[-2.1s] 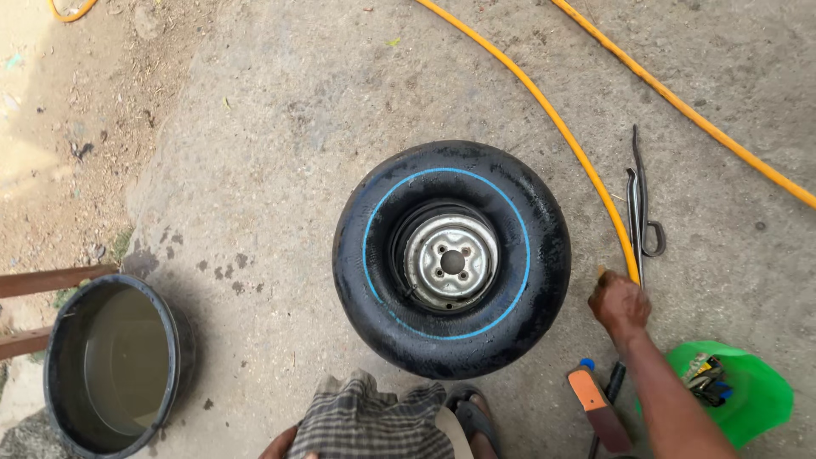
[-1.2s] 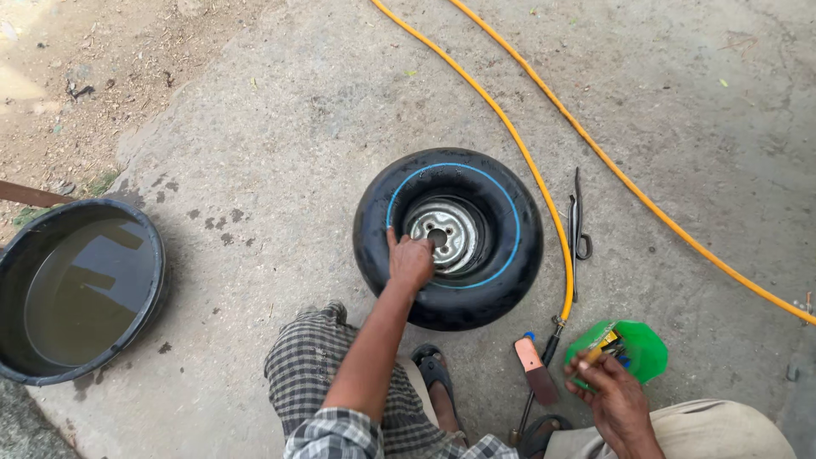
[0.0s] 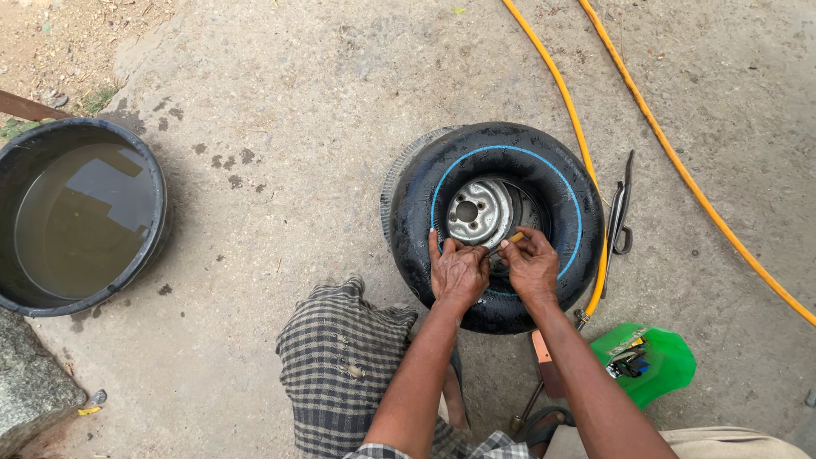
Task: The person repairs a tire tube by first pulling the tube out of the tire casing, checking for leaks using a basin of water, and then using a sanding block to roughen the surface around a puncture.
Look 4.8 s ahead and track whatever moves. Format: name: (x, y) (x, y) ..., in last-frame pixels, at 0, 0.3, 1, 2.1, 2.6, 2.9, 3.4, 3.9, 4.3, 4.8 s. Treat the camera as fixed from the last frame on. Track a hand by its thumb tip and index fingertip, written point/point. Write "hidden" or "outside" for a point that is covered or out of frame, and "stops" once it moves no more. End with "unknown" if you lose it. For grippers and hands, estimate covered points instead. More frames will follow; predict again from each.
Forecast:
black inner tube with blue stripe: (497, 228) (495, 226) (498, 238) (498, 235) (495, 231) (499, 232) (498, 228) (501, 217) (503, 213) (504, 221)
right hand: (505, 242)/(515, 229) (501, 243)/(514, 241) (498, 236)/(508, 240) (499, 248)/(505, 247) (501, 246)/(507, 252) (510, 253)/(504, 248) (513, 257)/(506, 251) (511, 237)/(522, 228) (509, 236)/(512, 232) (513, 246)/(508, 235)

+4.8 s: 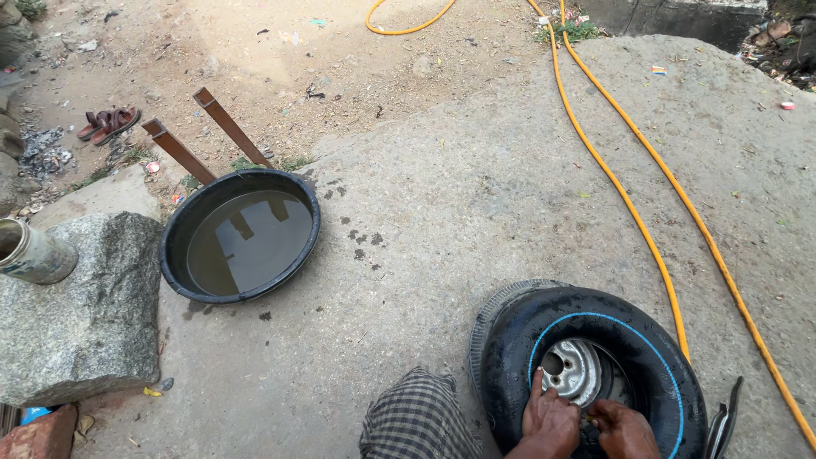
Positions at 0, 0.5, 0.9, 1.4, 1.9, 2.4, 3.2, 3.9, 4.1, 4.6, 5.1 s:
small yellow-handled valve tool: (593, 418) (598, 417) (595, 410) (609, 410) (593, 406) (598, 405) (593, 408) (596, 413) (601, 414) (625, 453) (617, 440)
right hand: (595, 417)/(591, 404) (592, 410)/(592, 401) (592, 410)/(585, 398) (591, 404)/(606, 392) (597, 403)/(601, 399) (591, 408)/(601, 393) (596, 407)/(606, 397) (594, 414)/(595, 399) (591, 419)/(595, 405) (632, 455)/(627, 448) (608, 435)/(610, 437)

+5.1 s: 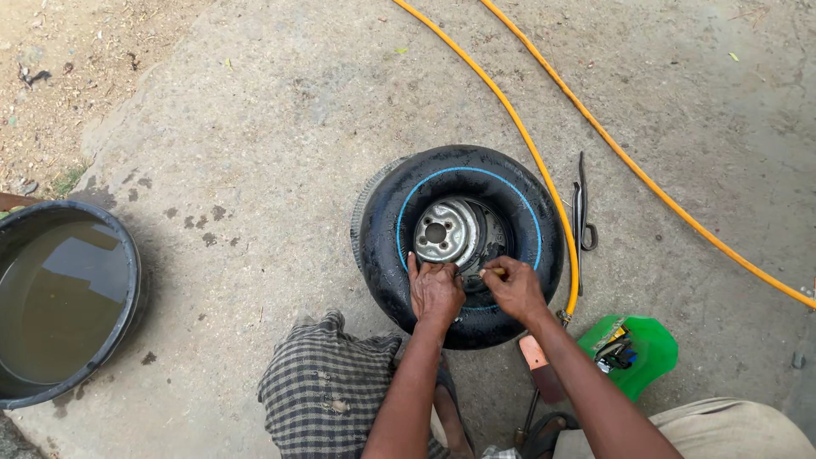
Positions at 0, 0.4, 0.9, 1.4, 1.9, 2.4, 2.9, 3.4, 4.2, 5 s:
small yellow-handled valve tool: (492, 272) (487, 269) (473, 267) hidden hidden hidden hidden hidden hidden (480, 269)
right hand: (483, 273)/(487, 272) (475, 270)/(483, 270) (471, 264)/(485, 274) (476, 265)/(484, 272) (479, 272)/(478, 267) (478, 269)/(483, 272) (481, 272)/(483, 270) (480, 273)/(484, 270) (478, 274)/(476, 269) (480, 269)/(473, 251)

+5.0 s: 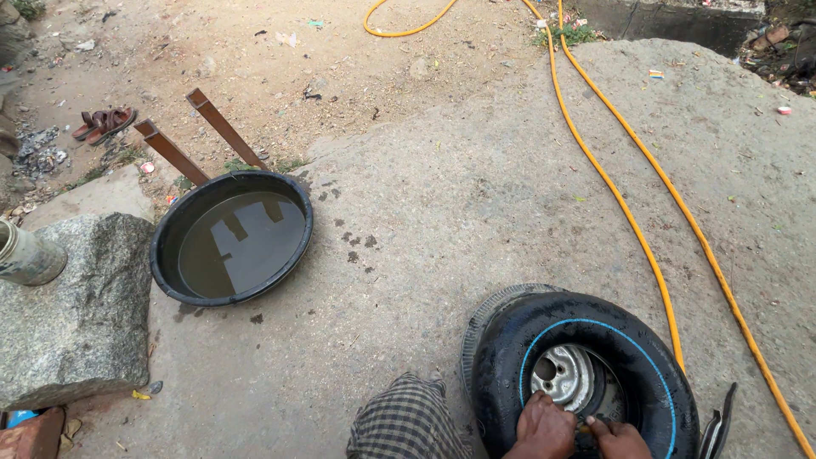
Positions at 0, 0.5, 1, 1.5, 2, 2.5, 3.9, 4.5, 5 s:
small yellow-handled valve tool: (585, 428) (591, 434) (588, 425) (608, 426) (603, 416) (590, 413) (594, 414) stops
left hand: (566, 432)/(562, 427) (569, 439)/(563, 427) (568, 423)/(562, 421) (576, 423)/(566, 422) (584, 424)/(568, 416) (583, 421)/(569, 417) (587, 418)/(578, 419) (590, 422)/(580, 421) (591, 422)/(585, 422)
right hand: (586, 428)/(585, 406) (587, 428)/(584, 414) (575, 408)/(578, 411) (582, 420)/(590, 394) (574, 408)/(588, 387) (585, 401)/(608, 398) (596, 418)/(599, 399) (598, 423)/(604, 404) (601, 420)/(603, 411)

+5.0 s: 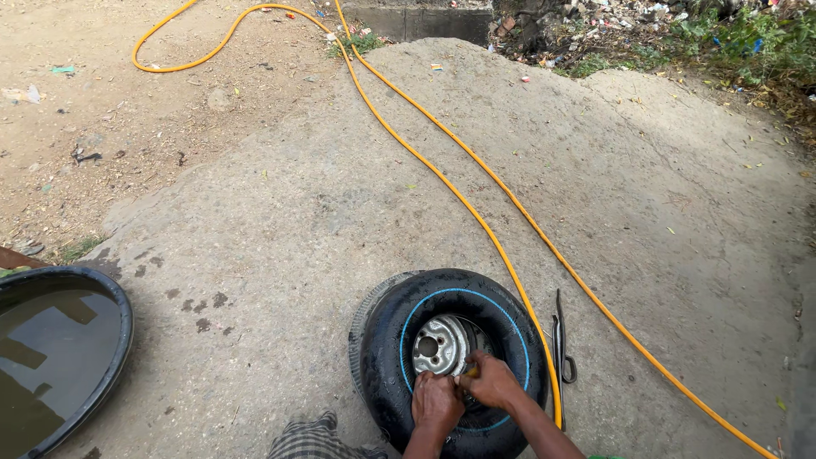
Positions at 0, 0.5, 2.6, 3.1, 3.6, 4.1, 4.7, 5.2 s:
black inner tube with blue stripe: (454, 367) (455, 365) hidden (440, 321) (476, 346) (447, 389) (438, 399) (417, 392)
small yellow-handled valve tool: (471, 372) (469, 377) (307, 447) stops
left hand: (460, 387)/(456, 388) (460, 384)/(454, 387) (238, 449)/outside outside (313, 415)/(284, 394) (425, 374)/(450, 360) (426, 404)/(425, 381) (420, 401)/(417, 384)

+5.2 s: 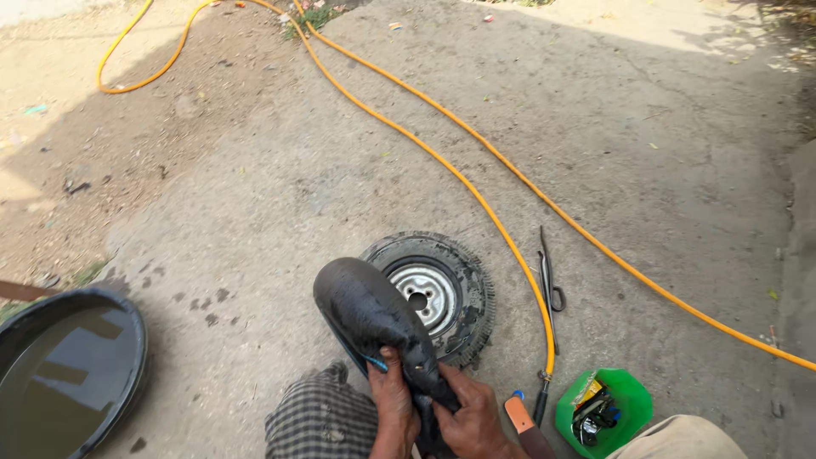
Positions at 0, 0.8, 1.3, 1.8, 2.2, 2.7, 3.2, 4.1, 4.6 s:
black inner tube with blue stripe: (383, 342) (440, 320) (444, 322) (431, 300) (413, 334) (411, 356) (403, 353) (388, 353) (388, 351)
left hand: (385, 349)/(389, 335) (440, 294)/(445, 296) (416, 361)/(391, 308) (365, 293)/(366, 277) (355, 373)/(359, 354) (349, 398)/(354, 377) (385, 336)/(372, 307) (363, 354)/(356, 328) (360, 348)/(360, 327)
right hand: (436, 399)/(438, 363) (497, 347)/(516, 291) (507, 318)/(495, 273) (489, 294)/(481, 273) (485, 373)/(476, 340) (489, 398)/(470, 358) (445, 353)/(443, 321) (417, 376)/(417, 339) (417, 373)/(416, 336)

